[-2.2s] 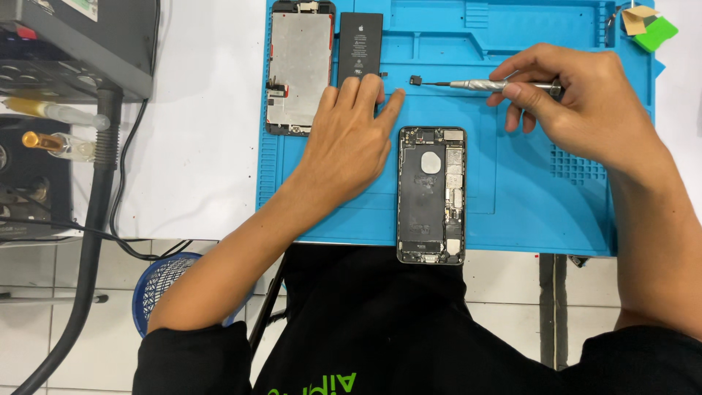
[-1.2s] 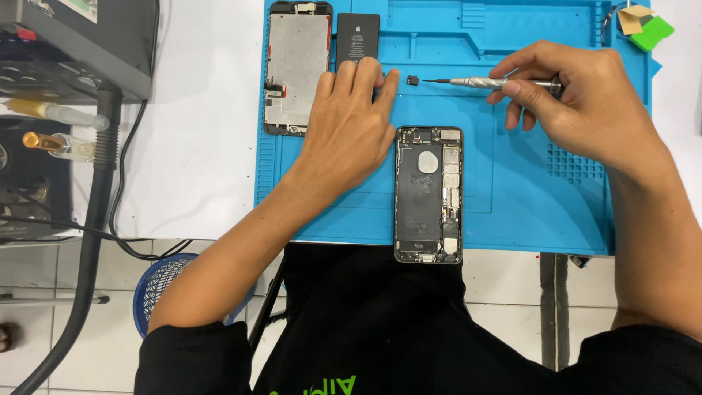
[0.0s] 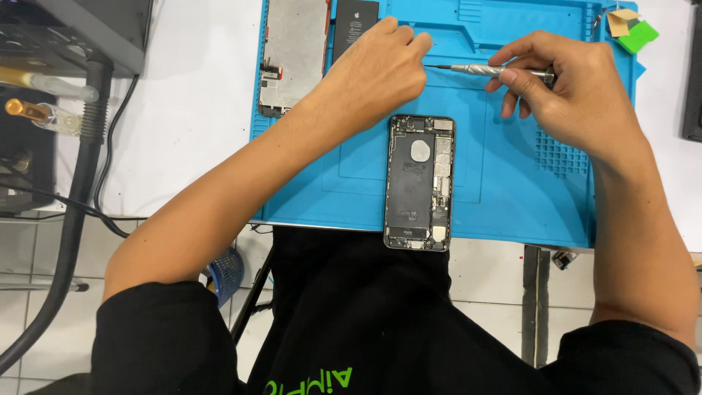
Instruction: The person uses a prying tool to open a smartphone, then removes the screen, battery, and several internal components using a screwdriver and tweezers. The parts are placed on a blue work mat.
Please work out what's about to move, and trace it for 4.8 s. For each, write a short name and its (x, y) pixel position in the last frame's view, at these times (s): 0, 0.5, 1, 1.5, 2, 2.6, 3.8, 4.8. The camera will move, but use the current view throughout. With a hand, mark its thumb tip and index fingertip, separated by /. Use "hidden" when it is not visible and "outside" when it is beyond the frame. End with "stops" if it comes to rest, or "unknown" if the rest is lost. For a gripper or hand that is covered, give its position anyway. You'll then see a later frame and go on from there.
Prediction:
silver precision screwdriver: (489, 71) (494, 68) (495, 67) (503, 60) (481, 104) (494, 130) (426, 166) (425, 166)
left hand: (390, 63)/(387, 94) (376, 32)/(382, 46) (379, 33)/(381, 47) (357, 129)/(365, 124) (389, 181)/(390, 143) (385, 182)/(385, 160) (405, 225)/(406, 194) (406, 222)/(408, 195)
right hand: (502, 74)/(495, 68) (504, 72)/(498, 67) (508, 70)/(500, 66) (511, 55)/(522, 54) (491, 98)/(499, 100) (500, 127)/(518, 135) (440, 184)/(429, 159) (436, 185)/(427, 158)

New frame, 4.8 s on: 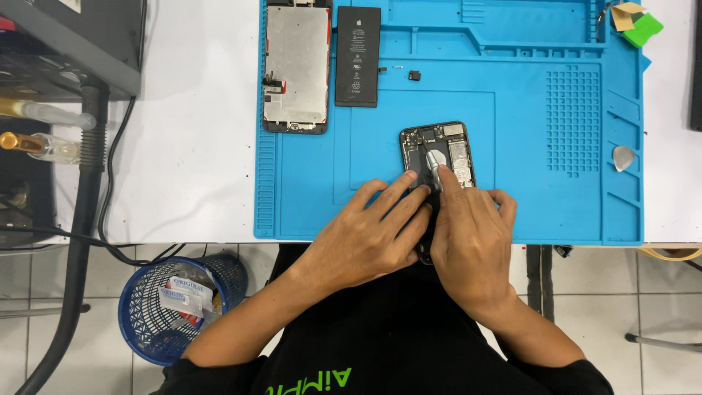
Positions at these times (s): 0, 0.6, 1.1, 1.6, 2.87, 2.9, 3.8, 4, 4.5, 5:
silver precision screwdriver: (439, 176) (433, 173) (436, 170) (434, 171) (435, 170) (435, 170) (469, 141) (475, 108) (463, 100) (464, 99)
right hand: (450, 194)/(441, 168) (436, 187)/(434, 164) (428, 182)/(429, 162) (441, 186)/(434, 161) (434, 180)/(438, 162) (437, 178)/(438, 162) (473, 151)/(471, 129) (478, 118)/(474, 98) (467, 109)/(459, 86) (457, 104)/(434, 67)

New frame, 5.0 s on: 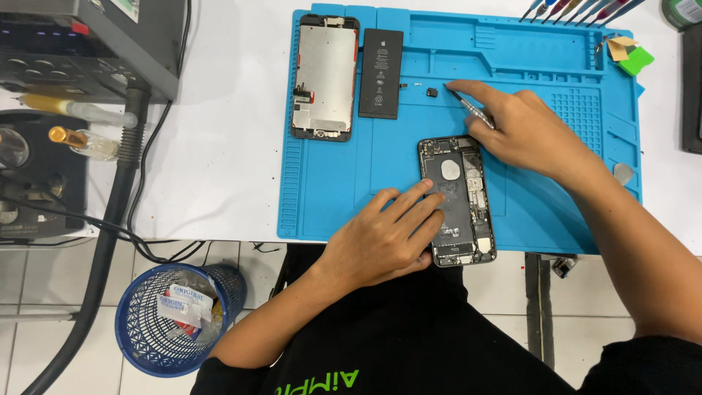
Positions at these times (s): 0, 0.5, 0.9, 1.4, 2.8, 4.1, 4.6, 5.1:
silver precision screwdriver: (478, 114) (482, 114) (487, 154) (488, 157) (498, 122) hidden (515, 142) (532, 142)
right hand: (472, 118)/(450, 84) (477, 123)/(454, 86) (476, 162)/(480, 147) (479, 166)/(480, 148) (494, 128)/(495, 115) (472, 125)/(450, 83) (520, 155)/(516, 126) (539, 151)/(528, 134)

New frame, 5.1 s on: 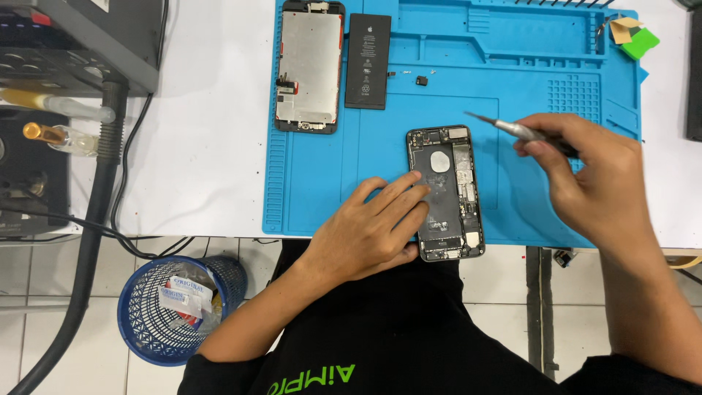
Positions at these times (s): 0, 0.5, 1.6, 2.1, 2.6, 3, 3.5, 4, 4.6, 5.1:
silver precision screwdriver: (524, 133) (432, 138) (429, 151) (428, 150) (419, 145) (435, 150) (444, 187) (525, 124) (586, 100) (586, 70)
left hand: (418, 232)/(418, 209) (414, 234)/(424, 206) (411, 236)/(422, 206) (412, 236)/(423, 207) (412, 235)/(425, 204) (412, 237)/(424, 206) (416, 233)/(416, 208) (408, 237)/(414, 207) (422, 179)/(420, 171) (433, 120)/(429, 149)
right hand: (532, 142)/(520, 124) (442, 153)/(436, 143) (449, 154)/(431, 139) (445, 157)/(429, 141) (441, 147)/(425, 142) (444, 157)/(431, 133) (457, 171)/(432, 152) (538, 135)/(517, 113) (594, 87)/(608, 81) (613, 39)/(608, 54)

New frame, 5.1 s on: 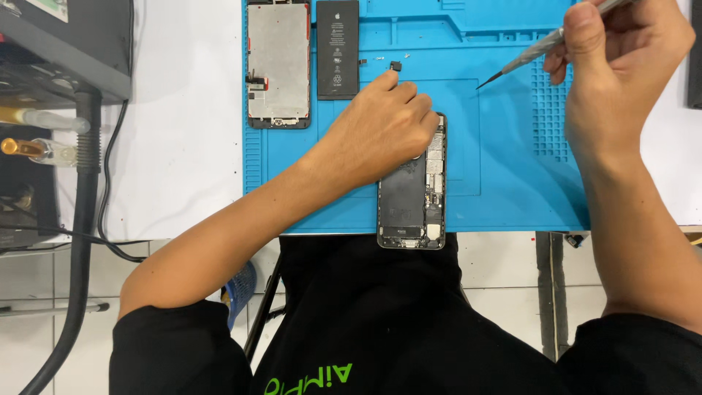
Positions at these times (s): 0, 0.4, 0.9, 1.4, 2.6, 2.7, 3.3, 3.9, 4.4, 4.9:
silver precision screwdriver: (554, 39) (543, 41) (516, 60) (504, 83) (494, 91) (490, 98) (489, 104) (490, 106) (500, 58) (492, 45)
left hand: (404, 105)/(401, 136) (393, 107)/(400, 142) (402, 110)/(406, 136) (407, 110)/(410, 136) (388, 108)/(376, 113) (384, 106)/(372, 119) (383, 109)/(370, 123) (382, 111)/(371, 123) (378, 109)/(368, 125) (393, 100)/(386, 88)
right hand: (577, 3)/(578, 19) (555, 4)/(565, 18) (526, 32)/(537, 44) (501, 62)/(515, 70) (474, 98)/(481, 57) (462, 102)/(484, 90) (497, 107)/(477, 104) (498, 107)/(487, 94) (501, 53)/(501, 51) (503, 26)/(499, 42)

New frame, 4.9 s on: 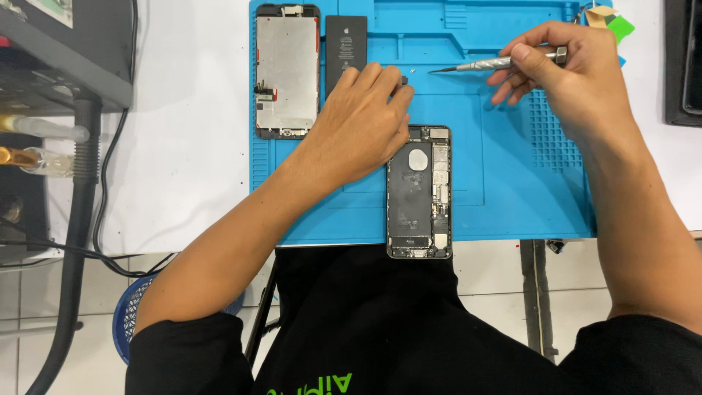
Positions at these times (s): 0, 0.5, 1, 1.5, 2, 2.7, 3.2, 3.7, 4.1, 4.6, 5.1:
silver precision screwdriver: (499, 64) (506, 68) (511, 68) (508, 70) (523, 64) (490, 103) (483, 101) (467, 100) (466, 101) (469, 106) (482, 105)
left hand: (404, 113)/(397, 102) (426, 97)/(437, 66) (426, 100)/(439, 68) (423, 97)/(428, 67) (427, 100)/(436, 74) (397, 151)/(387, 124) stops
right hand: (510, 46)/(505, 61) (516, 52)/(512, 66) (523, 52)/(519, 66) (519, 54)/(516, 67) (531, 46)/(528, 56) (483, 100)/(492, 101) (474, 100)/(485, 99) (448, 110)/(464, 101) (453, 99)/(458, 96) (462, 106)/(463, 98) (495, 108)/(482, 102)

